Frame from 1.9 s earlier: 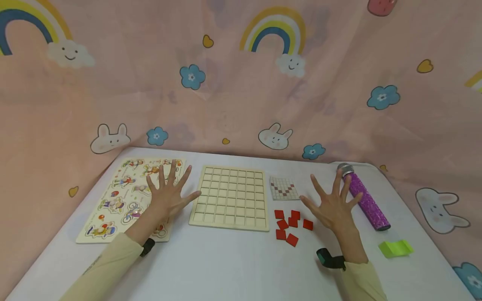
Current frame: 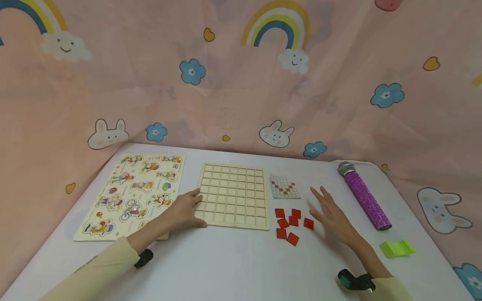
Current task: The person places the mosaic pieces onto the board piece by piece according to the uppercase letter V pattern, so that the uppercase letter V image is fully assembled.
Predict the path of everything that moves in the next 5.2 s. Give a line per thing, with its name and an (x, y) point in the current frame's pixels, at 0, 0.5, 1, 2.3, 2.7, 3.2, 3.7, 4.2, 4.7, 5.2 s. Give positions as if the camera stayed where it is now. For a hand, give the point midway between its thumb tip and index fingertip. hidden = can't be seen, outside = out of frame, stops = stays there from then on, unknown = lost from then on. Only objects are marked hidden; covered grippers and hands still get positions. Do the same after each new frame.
red square mosaic tile: (309, 223) (309, 223) (309, 223) (307, 216) (302, 211) (287, 207) (274, 207) (264, 204) (248, 203) (236, 206)
left hand: (212, 209) (208, 211) (204, 215) stops
right hand: (316, 198) (320, 209) (320, 219) (318, 212) (313, 208) (298, 204) (285, 202) (275, 201) (260, 201) (248, 203)

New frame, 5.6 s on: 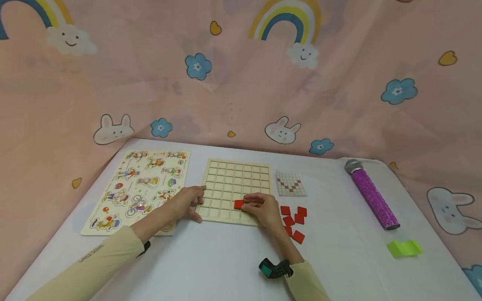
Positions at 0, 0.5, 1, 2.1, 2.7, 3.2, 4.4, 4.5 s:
right hand: (250, 201) (248, 203) (248, 202) (280, 191) (306, 193) (313, 205) (312, 203) (311, 201)

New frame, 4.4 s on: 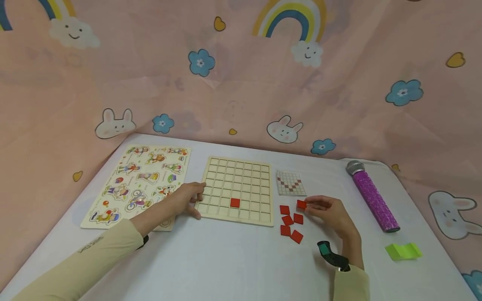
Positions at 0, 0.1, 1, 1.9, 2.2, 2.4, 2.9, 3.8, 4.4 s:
red square mosaic tile: (301, 205) (301, 202) (274, 186) (248, 192) (242, 191) (238, 193) (234, 194) (230, 193) (229, 194)
right hand: (312, 203) (311, 201) (285, 185) (259, 190) (252, 190) (249, 191) (244, 192) (241, 192) (240, 191)

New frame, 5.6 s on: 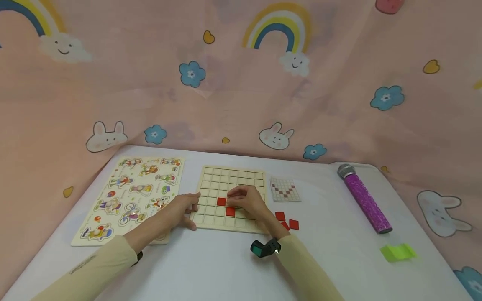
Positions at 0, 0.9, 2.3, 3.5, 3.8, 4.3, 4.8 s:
red square mosaic tile: (294, 224) (294, 224) (294, 224) (294, 224) (294, 224) (296, 221) (296, 213)
right hand: (235, 197) (287, 200) (302, 219) (303, 222) (303, 222) (307, 219) (306, 211)

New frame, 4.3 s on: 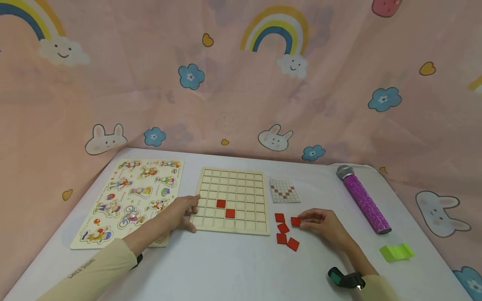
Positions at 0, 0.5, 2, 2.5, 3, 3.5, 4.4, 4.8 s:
red square mosaic tile: (295, 222) (295, 214) (257, 197) (245, 193) (231, 192) (222, 192) (214, 194) (213, 194)
right hand: (306, 220) (305, 212) (267, 195) (256, 192) (242, 190) (233, 191) (224, 192) (225, 191)

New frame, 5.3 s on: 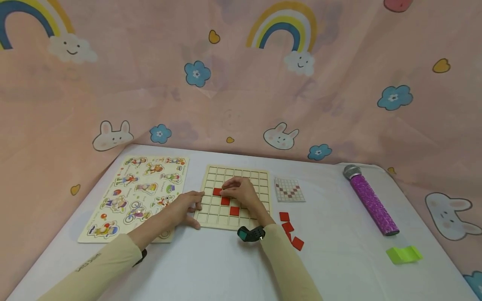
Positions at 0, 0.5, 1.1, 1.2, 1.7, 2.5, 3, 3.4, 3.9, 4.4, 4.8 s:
red square mosaic tile: (297, 243) (297, 243) (297, 243) (297, 243) (297, 243) (297, 243) (297, 243) (297, 243) (298, 242) (302, 242) (297, 229)
right hand: (229, 189) (241, 187) (268, 191) (272, 193) (289, 202) (314, 232) (313, 245) (311, 246) (308, 242) (312, 239) (308, 226)

